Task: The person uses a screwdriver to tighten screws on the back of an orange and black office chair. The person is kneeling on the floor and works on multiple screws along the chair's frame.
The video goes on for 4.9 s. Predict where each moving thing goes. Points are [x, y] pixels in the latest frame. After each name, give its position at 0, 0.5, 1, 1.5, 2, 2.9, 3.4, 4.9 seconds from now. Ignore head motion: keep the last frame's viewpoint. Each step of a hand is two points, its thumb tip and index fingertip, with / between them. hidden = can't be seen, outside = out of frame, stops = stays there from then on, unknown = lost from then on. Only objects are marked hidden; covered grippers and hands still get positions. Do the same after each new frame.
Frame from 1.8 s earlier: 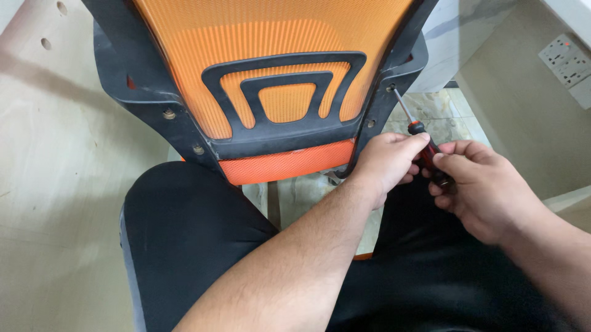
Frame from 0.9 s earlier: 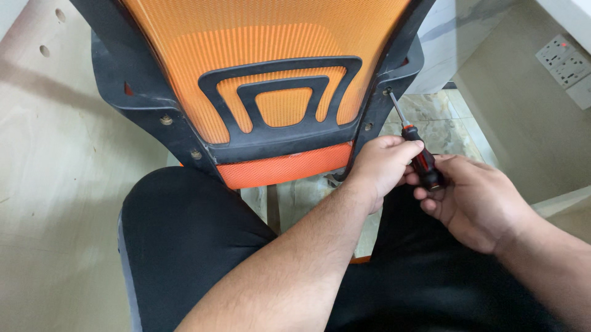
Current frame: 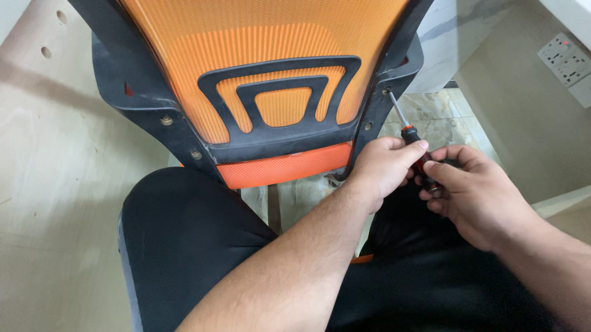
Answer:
right hand: [429, 162]/[428, 159] [438, 162]/[432, 163] [432, 157]/[427, 156] [428, 164]/[428, 161] [439, 156]/[427, 157] [438, 155]/[422, 159] [436, 157]/[429, 160] [417, 161]/[415, 160]

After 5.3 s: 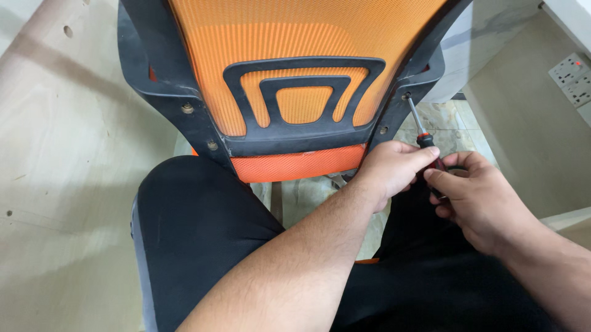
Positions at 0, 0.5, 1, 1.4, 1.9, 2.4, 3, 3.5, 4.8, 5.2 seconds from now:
right hand: [429, 171]/[436, 168] [431, 163]/[425, 170] [437, 158]/[425, 168] [450, 162]/[430, 165] [444, 160]/[429, 168] [449, 164]/[428, 172] [450, 164]/[432, 169] [438, 169]/[441, 167] [446, 166]/[430, 171] [447, 164]/[423, 171]

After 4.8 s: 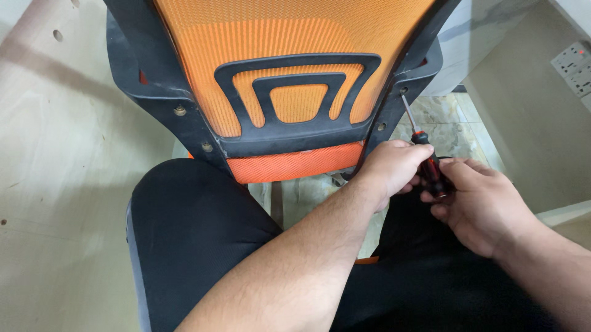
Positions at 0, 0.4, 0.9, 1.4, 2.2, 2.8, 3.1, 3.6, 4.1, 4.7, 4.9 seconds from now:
right hand: [446, 163]/[430, 167] [447, 160]/[423, 167] [442, 164]/[420, 169] [443, 157]/[421, 165] [431, 159]/[436, 147] [449, 159]/[424, 163] [436, 164]/[433, 163] [435, 162]/[427, 164] [440, 160]/[431, 165] [432, 163]/[429, 164] [442, 158]/[420, 165]

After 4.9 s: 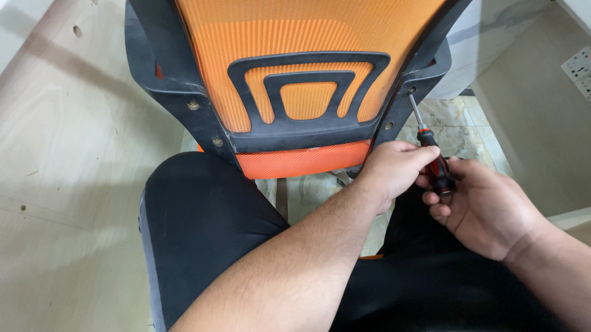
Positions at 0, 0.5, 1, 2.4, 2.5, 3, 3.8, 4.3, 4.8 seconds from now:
right hand: [449, 159]/[426, 165] [449, 159]/[424, 164] [452, 161]/[433, 171] [445, 163]/[428, 168] [442, 164]/[429, 167] [438, 165]/[435, 168] [448, 167]/[425, 172] [448, 162]/[429, 169] [441, 164]/[429, 169]

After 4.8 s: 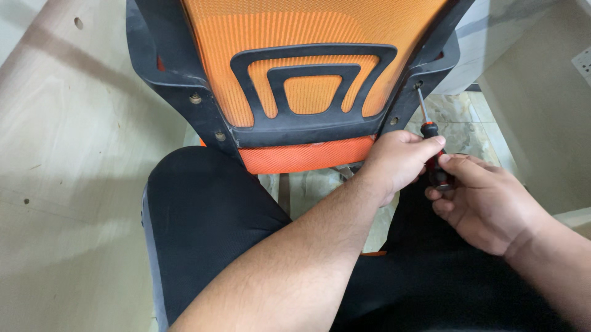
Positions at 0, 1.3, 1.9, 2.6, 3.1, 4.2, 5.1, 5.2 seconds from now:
red and black screwdriver: [431, 135] [434, 136] [442, 137] [448, 136] stops
left hand: [443, 140]/[438, 154] [442, 144]/[441, 157] [450, 143]/[442, 149] [461, 137]/[455, 153] [460, 136]/[453, 151] [464, 139]/[459, 154] stops
right hand: [448, 159]/[435, 164] [456, 155]/[438, 163] [460, 153]/[445, 160] [481, 153]/[469, 157] [479, 157]/[464, 165] [470, 153]/[469, 151] [482, 154]/[462, 161] [459, 156]/[462, 151]

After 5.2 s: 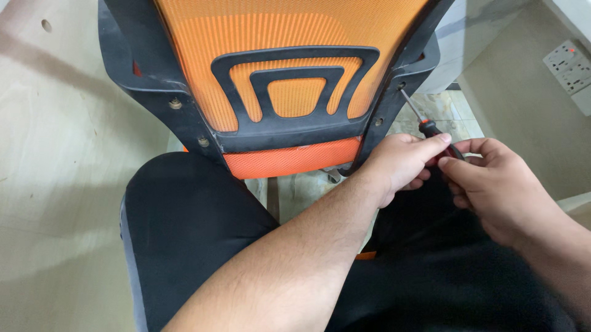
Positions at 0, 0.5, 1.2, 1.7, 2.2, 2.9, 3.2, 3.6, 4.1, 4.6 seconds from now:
red and black screwdriver: [433, 133] [435, 132] [429, 135] [429, 136] [428, 135] [429, 133] [427, 135] [426, 134] [423, 163] [423, 154]
left hand: [447, 141]/[442, 158] [447, 142]/[442, 158] [448, 144]/[442, 158] [446, 144]/[439, 157] [444, 144]/[437, 155] [437, 140]/[437, 153] [443, 144]/[435, 155] [439, 139]/[436, 152] [427, 155]/[426, 167] [421, 143]/[419, 157]
right hand: [443, 155]/[447, 151] [449, 154]/[449, 148] [447, 161]/[441, 160] [442, 164]/[436, 163] [443, 161]/[436, 160] [453, 151]/[431, 161] [437, 159]/[434, 161] [437, 158]/[433, 157] [445, 165]/[434, 183] [424, 168]/[431, 139]

